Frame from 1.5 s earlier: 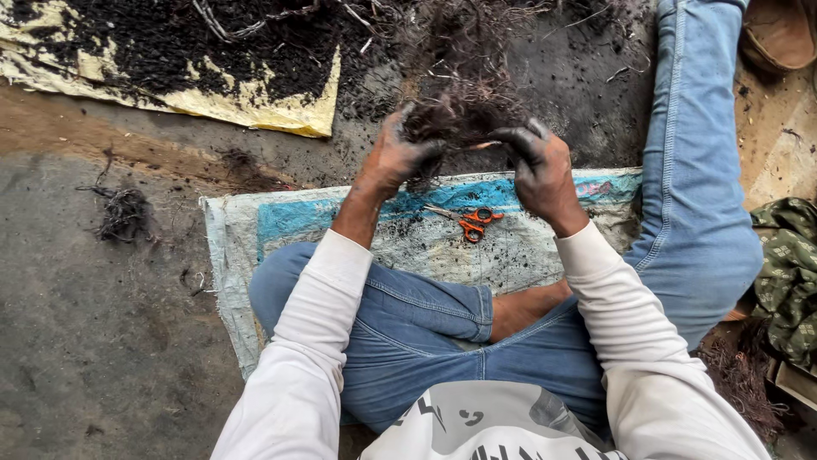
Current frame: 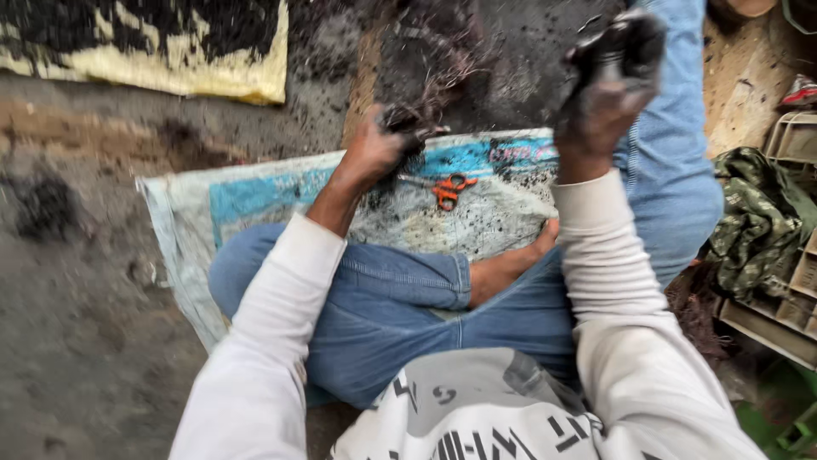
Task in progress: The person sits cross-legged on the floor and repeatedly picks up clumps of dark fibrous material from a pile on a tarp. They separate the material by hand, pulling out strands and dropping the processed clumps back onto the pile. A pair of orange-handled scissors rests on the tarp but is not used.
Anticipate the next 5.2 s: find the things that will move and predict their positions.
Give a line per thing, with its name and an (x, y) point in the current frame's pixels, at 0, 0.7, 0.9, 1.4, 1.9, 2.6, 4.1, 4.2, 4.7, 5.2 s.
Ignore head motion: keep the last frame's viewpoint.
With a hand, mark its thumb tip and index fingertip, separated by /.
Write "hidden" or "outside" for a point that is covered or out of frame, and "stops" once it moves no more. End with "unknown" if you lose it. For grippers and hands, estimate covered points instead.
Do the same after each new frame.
tangled clump of dark wire strands: (421, 102) (432, 86) (427, 86) (427, 83) (429, 85) (422, 84) (426, 84) (423, 83) (421, 83) (416, 81)
left hand: (418, 138)/(399, 105) (429, 118)/(430, 108) (423, 125)/(406, 94) (426, 119)/(413, 101) (429, 125)/(420, 103) (424, 118)/(415, 95) (424, 120)/(410, 97) (423, 121)/(407, 96) (425, 118)/(408, 102) (419, 113)/(402, 98)
right hand: (603, 44)/(600, 31) (440, 121)/(452, 105) (439, 119)/(443, 109) (445, 121)/(445, 116) (434, 123)/(436, 120) (433, 121)/(433, 110) (431, 120)/(438, 100) (431, 121)/(441, 98) (433, 112)/(438, 103) (430, 120)/(432, 113)

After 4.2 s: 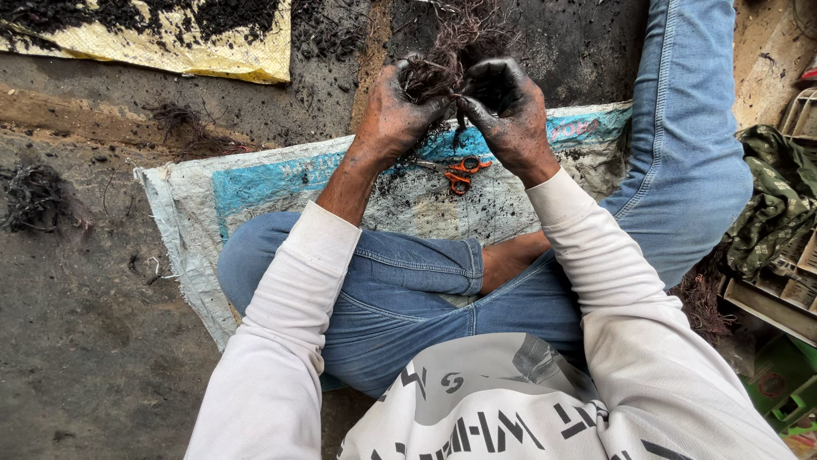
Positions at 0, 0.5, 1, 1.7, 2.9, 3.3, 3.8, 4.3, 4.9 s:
tangled clump of dark wire strands: (449, 59) (447, 59) (441, 57) (444, 62) (436, 59) (436, 61) (428, 60) (437, 69) (442, 74)
left hand: (447, 101)/(428, 73) (450, 98)/(430, 80) (444, 92)/(423, 75) (441, 95)/(395, 68) (441, 93)/(422, 72) (441, 93)/(396, 68) (445, 93)/(436, 70) stops
right hand: (458, 101)/(469, 76) (461, 91)/(467, 81) (458, 100)/(460, 92) (459, 93)/(464, 86) (460, 91)/(459, 83) (455, 97)/(460, 91) (457, 85)/(466, 75) (462, 89)/(462, 78) (461, 93)/(465, 84)

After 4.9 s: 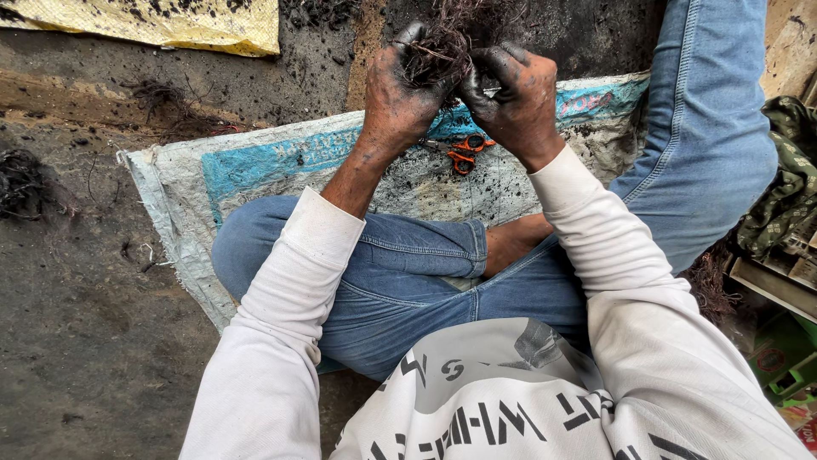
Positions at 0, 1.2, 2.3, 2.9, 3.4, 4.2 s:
tangled clump of dark wire strands: (447, 45) (434, 39) (415, 28) (451, 38) (446, 51) (450, 38)
orange-handled scissors: (461, 152) (461, 152) (492, 176) (498, 129) (494, 130) (493, 157)
left hand: (458, 72)/(441, 40) (445, 71)/(406, 39) (426, 50)/(360, 28) (464, 74)/(426, 48) (468, 86)/(433, 57) (457, 82)/(416, 39)
right hand: (468, 67)/(472, 57) (481, 63)/(496, 49) (493, 184)/(483, 159) (498, 147)/(493, 124) (492, 145)/(490, 124) (500, 141)/(490, 122)

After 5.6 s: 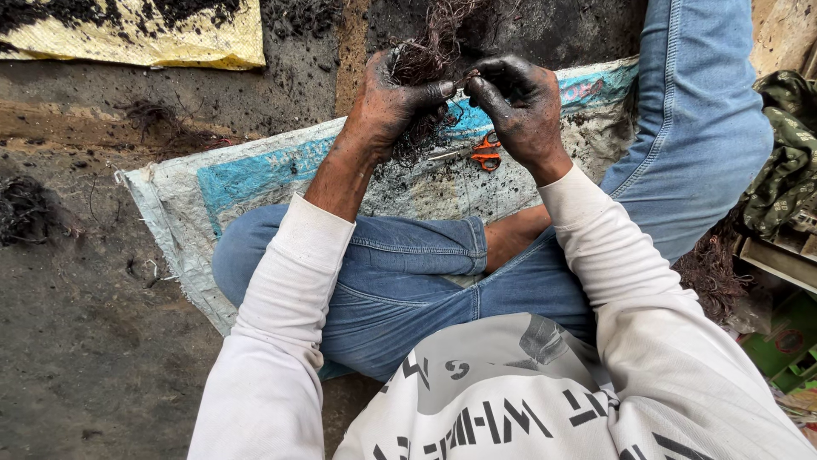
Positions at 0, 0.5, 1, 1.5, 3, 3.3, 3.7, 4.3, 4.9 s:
left hand: (450, 89)/(436, 61) (452, 91)/(440, 70) (447, 94)/(426, 63) (443, 93)/(413, 58) (447, 103)/(431, 57) (421, 102)/(434, 50) (418, 97)/(431, 42) (417, 88)/(392, 25) (424, 105)/(411, 52)
right hand: (472, 82)/(471, 75) (484, 73)/(473, 67) (471, 83)/(472, 74) (509, 49)/(503, 37) (453, 87)/(462, 72) (482, 61)/(470, 40) (470, 53)/(465, 29) (454, 78)/(440, 74) (483, 83)/(481, 62)

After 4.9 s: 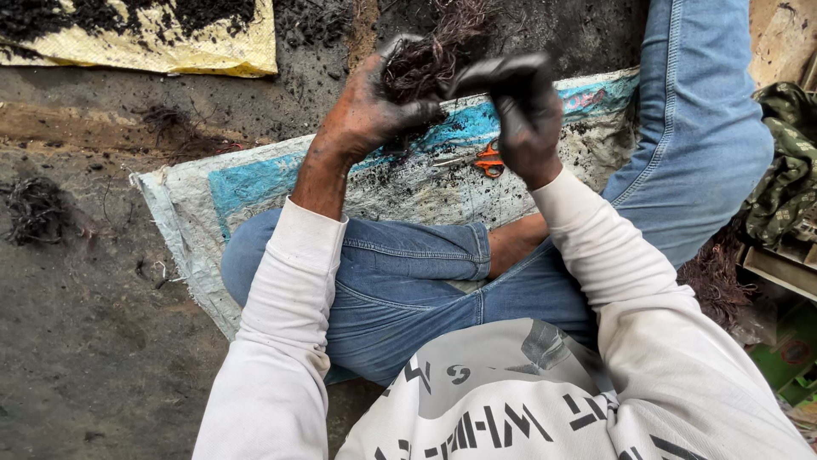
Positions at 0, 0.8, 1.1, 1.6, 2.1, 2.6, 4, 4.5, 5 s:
tangled clump of dark wire strands: (431, 61) (391, 26) (387, 29) (391, 10) (348, 32) (330, 15) (343, 25) (334, 36) outside
left hand: (432, 111)/(420, 61) (346, 35)/(354, 24) (340, 39)/(339, 20) (371, 63)/(380, 13) (309, 18)/outside (290, 15)/outside (264, 5)/outside (261, 4)/outside outside
right hand: (490, 89)/(488, 69) outside outside (416, 10)/outside (391, 74)/outside (421, 32)/(420, 12) (433, 101)/(417, 78) (388, 52)/outside outside

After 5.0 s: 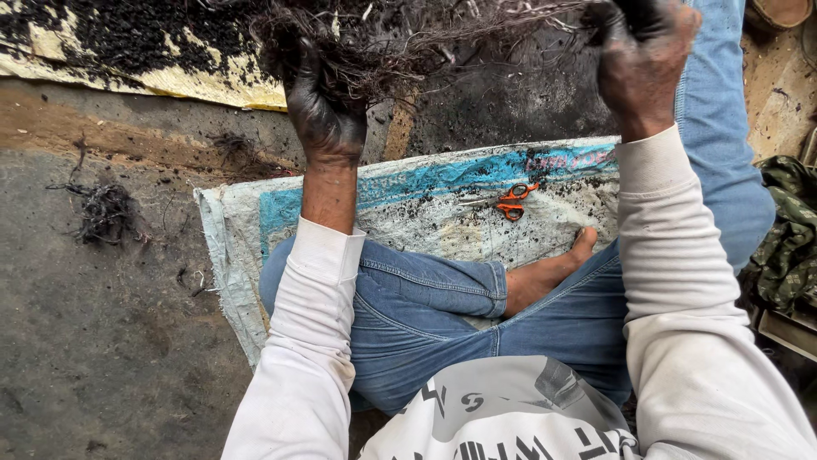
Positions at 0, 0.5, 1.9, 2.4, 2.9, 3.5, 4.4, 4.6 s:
tangled clump of dark wire strands: (377, 49) (382, 77) (378, 42) (394, 44) (401, 49) (405, 43) (392, 48) (390, 41)
single dark wire strand: hidden hidden hidden hidden hidden (500, 29) (574, 108) hidden
left hand: (306, 50)/(300, 29) (340, 47)/(318, 7) (375, 82)/(378, 46) (380, 69)/(369, 29) (388, 81)/(381, 41) (366, 68)/(353, 27) (340, 70)/(340, 69) (351, 71)/(328, 40)
right hand: (604, 9)/(596, 15) (601, 30)/(590, 1) (465, 62)/(466, 49) (450, 80)/(440, 56) (450, 101)/(454, 48) (530, 15)/(529, 4) (648, 46)/(640, 59) outside

